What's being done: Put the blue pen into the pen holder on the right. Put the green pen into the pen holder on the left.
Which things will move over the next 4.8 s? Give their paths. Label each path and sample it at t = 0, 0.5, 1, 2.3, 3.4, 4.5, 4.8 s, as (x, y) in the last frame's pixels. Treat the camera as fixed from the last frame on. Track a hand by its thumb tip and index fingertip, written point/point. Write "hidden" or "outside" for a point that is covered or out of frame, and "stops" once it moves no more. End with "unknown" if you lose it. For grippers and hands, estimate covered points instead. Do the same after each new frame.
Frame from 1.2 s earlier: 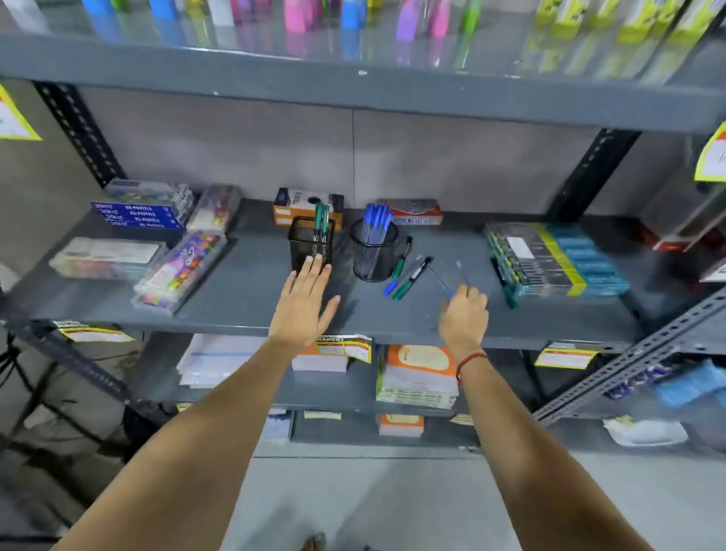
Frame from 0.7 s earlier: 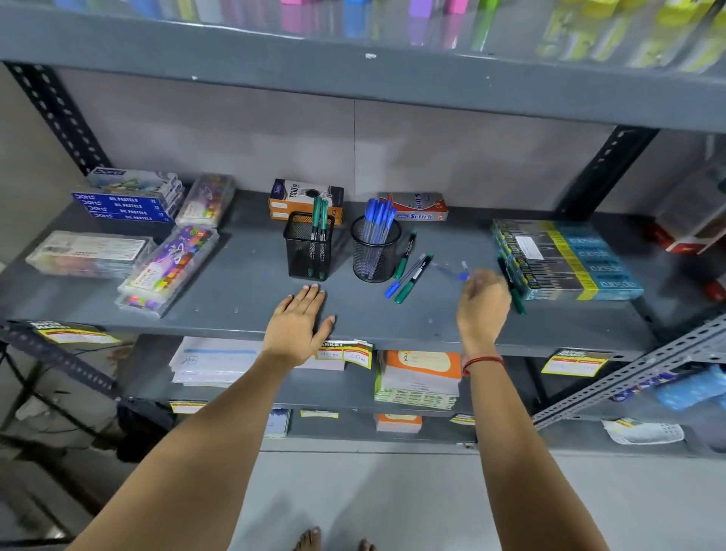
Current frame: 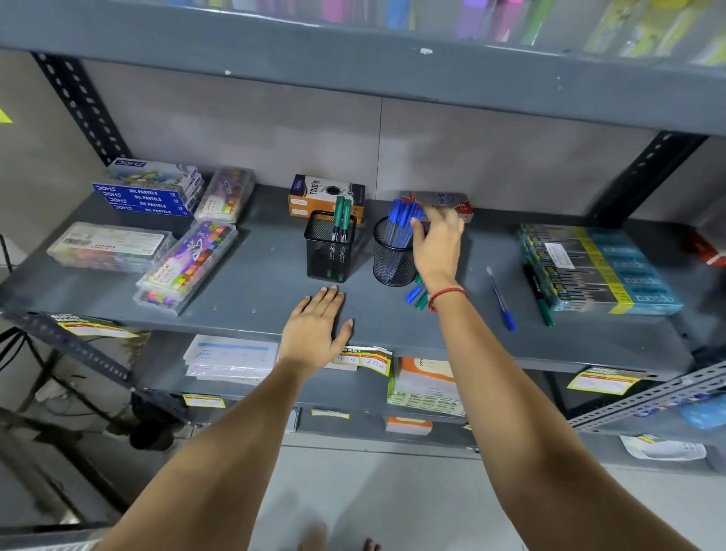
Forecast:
blue ballpoint pen: (500, 299) (497, 298) (435, 182) (414, 240) hidden hidden hidden
blue ballpoint pen: (416, 290) (416, 290) (416, 290) (405, 268) hidden hidden hidden
green capped pen: (423, 300) (423, 300) (423, 300) (423, 300) (440, 284) (341, 221) hidden
left hand: (348, 319)/(338, 297) (350, 317)/(339, 294) (349, 319)/(338, 296) (349, 318)/(339, 295) (349, 319)/(338, 296) (307, 315)/(309, 301) (307, 315)/(308, 301)
right hand: (419, 219)/(424, 210) (508, 322)/(515, 313) (455, 165)/(470, 159) (414, 265)/(407, 260) (433, 306)/(419, 292) (356, 211)/(364, 199) (439, 254)/(435, 250)

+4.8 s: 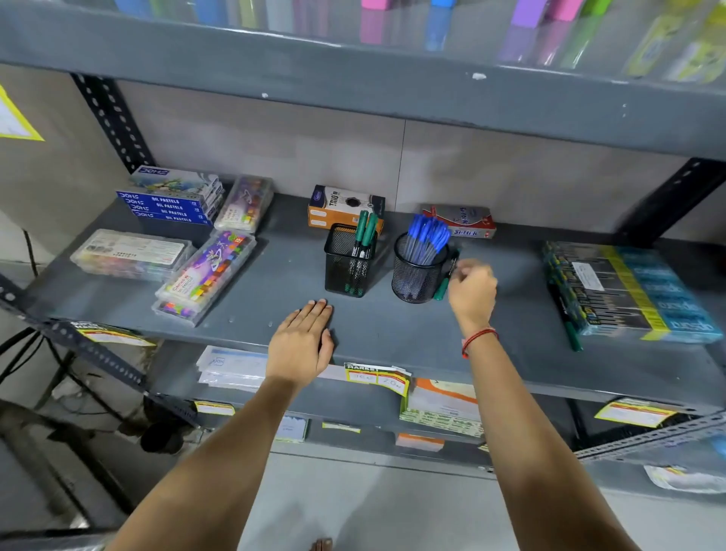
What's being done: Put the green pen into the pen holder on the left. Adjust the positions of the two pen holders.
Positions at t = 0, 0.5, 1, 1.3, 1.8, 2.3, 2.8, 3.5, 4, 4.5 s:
green capped pen: (447, 278) (450, 291) (416, 207) (373, 232) hidden hidden hidden hidden hidden hidden
green capped pen: (565, 318) (565, 318) (565, 318) (565, 318) (565, 318) (564, 315) (512, 295) (368, 238) hidden hidden
left hand: (324, 330)/(326, 315) (326, 331)/(325, 314) (327, 331)/(325, 315) (326, 331)/(325, 316) (326, 331)/(325, 315) (328, 331)/(325, 314) (328, 331)/(326, 313) (326, 332)/(325, 317) (330, 316)/(319, 292) (372, 277)/(334, 253)
right hand: (461, 272)/(457, 268) (455, 321)/(454, 313) (430, 194)/(444, 186) (375, 226)/(380, 207) (482, 241)/(491, 239) (574, 347)/(574, 336) (521, 292)/(527, 286) (375, 227)/(377, 216) (421, 262)/(449, 244) (395, 277)/(436, 257)

